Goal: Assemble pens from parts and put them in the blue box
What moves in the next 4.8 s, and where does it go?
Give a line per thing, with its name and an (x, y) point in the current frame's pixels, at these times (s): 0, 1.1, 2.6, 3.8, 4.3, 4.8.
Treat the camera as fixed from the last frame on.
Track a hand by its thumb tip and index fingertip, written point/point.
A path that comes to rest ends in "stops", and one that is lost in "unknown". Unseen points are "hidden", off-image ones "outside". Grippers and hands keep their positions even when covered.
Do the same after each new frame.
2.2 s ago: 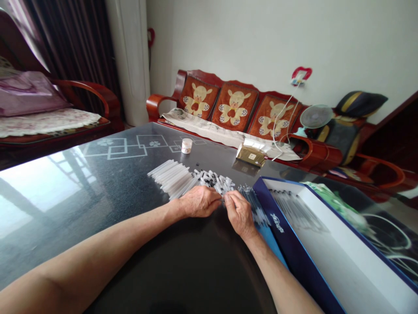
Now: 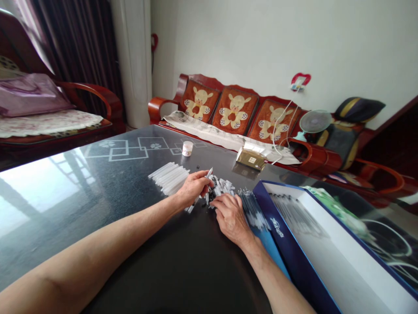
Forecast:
translucent pen barrel: (201, 188) (219, 194) (218, 201) (297, 216) hidden hidden
translucent pen cap: hidden (228, 195) (224, 203) hidden hidden hidden
left hand: (211, 182)/(213, 181) (218, 199)/(223, 199) (217, 203)/(214, 205) (196, 173)/(199, 176) (199, 201)/(196, 197) (196, 198)/(194, 196)
right hand: (219, 209)/(209, 205) (233, 195)/(230, 191) (222, 204)/(219, 200) (299, 211)/(304, 217) (262, 212)/(255, 210) (229, 215)/(222, 212)

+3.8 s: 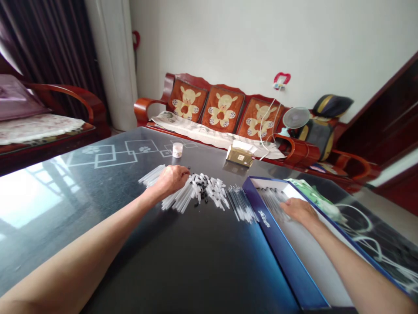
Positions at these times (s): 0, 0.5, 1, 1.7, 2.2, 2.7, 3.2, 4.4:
left hand: (186, 175)/(189, 176) (191, 201)/(188, 198) (187, 198)/(186, 196) (188, 187)/(197, 193) (202, 195)/(209, 198) (209, 187)/(208, 185) (209, 200)/(216, 193) (209, 198)/(209, 201)
right hand: (283, 202)/(287, 207) (248, 206)/(243, 205) (220, 212)/(213, 209) (220, 211)/(214, 208) (220, 212)/(214, 209) (236, 208)/(233, 206) (236, 209)/(235, 214) (248, 200)/(239, 200)

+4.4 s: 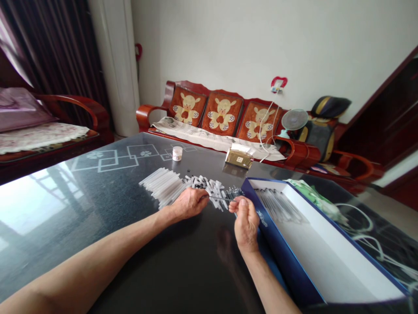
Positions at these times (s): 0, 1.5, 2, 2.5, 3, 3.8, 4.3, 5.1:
translucent pen barrel: (204, 195) (196, 187) (194, 192) (200, 200) stops
left hand: (207, 198)/(207, 202) (205, 189)/(210, 184) (199, 193)/(202, 194) (201, 201)/(206, 201) (200, 201)/(204, 197) (200, 203)/(203, 203) (199, 203)/(201, 204) (199, 205)/(198, 206)
right hand: (244, 200)/(236, 200) (226, 207)/(223, 205) (206, 200)/(206, 201) (208, 199)/(212, 199) (209, 199)/(210, 196) (206, 202)/(207, 197) (206, 202)/(205, 198) (208, 199)/(203, 203)

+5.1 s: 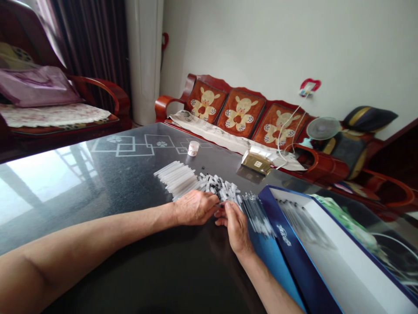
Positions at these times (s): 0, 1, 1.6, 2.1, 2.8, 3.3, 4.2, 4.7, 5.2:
translucent pen barrel: (217, 204) (219, 207) (219, 206) (211, 198) (202, 188) (204, 186) (221, 210) (222, 214) (223, 215)
small black pen tip: (221, 204) (222, 207) (221, 206) (215, 190) (207, 169) (211, 178) hidden hidden hidden
translucent pen cap: hidden hidden hidden hidden hidden (209, 196) (231, 209) (230, 213) (230, 215)
left hand: (216, 208)/(214, 208) (217, 211)/(214, 211) (217, 211)/(213, 211) (217, 183)/(212, 196) (206, 182)/(211, 178) (207, 187)/(212, 184) (221, 214)/(228, 212) (219, 217)/(225, 220) (218, 216)/(212, 226)
right hand: (227, 203)/(219, 206) (226, 201)/(217, 209) (224, 202)/(218, 213) (233, 201)/(224, 206) (230, 203)/(224, 202) (214, 200)/(208, 199) (235, 211)/(232, 207) (231, 213)/(229, 208) (229, 213)/(227, 211)

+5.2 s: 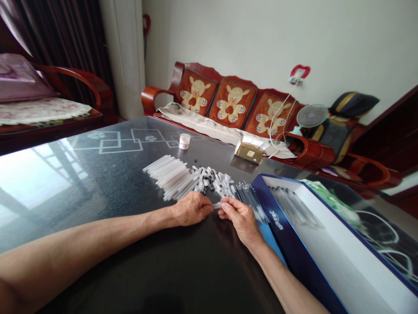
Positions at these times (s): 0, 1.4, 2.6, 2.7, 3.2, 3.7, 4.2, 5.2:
translucent pen barrel: (216, 206) (223, 218) hidden hidden hidden hidden hidden hidden
translucent pen barrel: hidden hidden hidden hidden hidden (183, 194) (186, 193) (218, 207)
left hand: (211, 207)/(205, 218) (217, 220)/(222, 213) (216, 222)/(215, 223) (216, 222)/(214, 223) (194, 180)/(193, 182) (191, 182)/(190, 180) (190, 181)/(188, 180) (212, 199)/(219, 192)
right hand: (222, 203)/(220, 202) (239, 219)/(232, 219) (276, 197)/(273, 198) (262, 201)/(258, 202) (231, 210)/(229, 213) stops

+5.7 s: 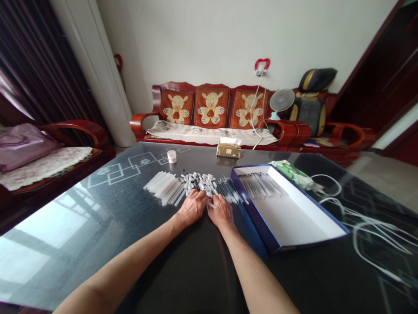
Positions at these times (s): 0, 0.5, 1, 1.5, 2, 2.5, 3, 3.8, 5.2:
translucent pen barrel: (210, 204) (202, 195) (197, 192) (192, 189) (190, 190) (190, 189) (187, 190) (190, 188) (190, 188)
thin ink refill: hidden hidden hidden (221, 182) (223, 182) (219, 183) (208, 183) (206, 183) hidden
left hand: (205, 202)/(208, 202) (210, 193)/(207, 185) (205, 190)/(210, 184) (207, 188)/(207, 185) (204, 186)/(205, 182) (204, 187)/(206, 183) (203, 186)/(203, 185) (201, 187)/(206, 180) (202, 187)/(205, 182)
right hand: (211, 200)/(211, 202) (218, 198)/(214, 198) (221, 187)/(220, 191) (220, 176)/(220, 176) (223, 175)/(219, 179) (219, 177)/(214, 183) (217, 177)/(215, 178) (207, 182)/(206, 183) (206, 184)/(207, 183)

